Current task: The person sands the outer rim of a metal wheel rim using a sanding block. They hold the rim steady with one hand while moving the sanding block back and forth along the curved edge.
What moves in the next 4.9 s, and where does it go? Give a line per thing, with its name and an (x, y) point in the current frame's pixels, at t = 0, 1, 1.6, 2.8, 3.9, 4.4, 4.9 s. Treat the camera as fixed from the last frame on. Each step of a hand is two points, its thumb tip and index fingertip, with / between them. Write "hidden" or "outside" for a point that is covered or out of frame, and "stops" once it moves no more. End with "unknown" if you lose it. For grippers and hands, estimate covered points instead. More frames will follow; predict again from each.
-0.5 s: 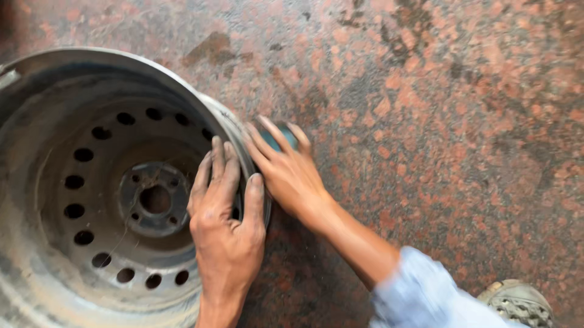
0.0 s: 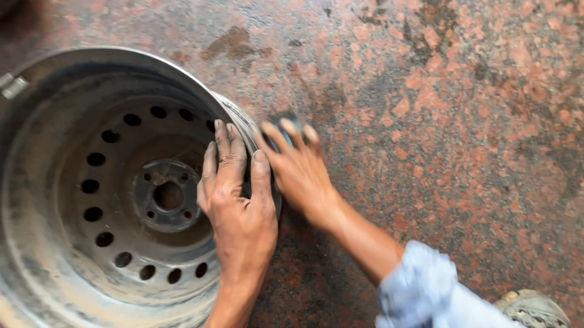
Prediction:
blue and black sanding block: (287, 135) (281, 137) (299, 181) (296, 160) (290, 148) (294, 132) (302, 181)
left hand: (260, 161)/(234, 130) (261, 154)/(227, 124) (239, 159)/(233, 129) (231, 145)/(208, 115) (263, 176)/(238, 140) (278, 184)/(259, 143) (271, 182)/(254, 143)
right hand: (279, 172)/(260, 143) (278, 171)/(259, 142) (293, 193)/(266, 160) (283, 190)/(263, 158) (282, 182)/(265, 151) (280, 160)/(265, 130) (287, 190)/(271, 157)

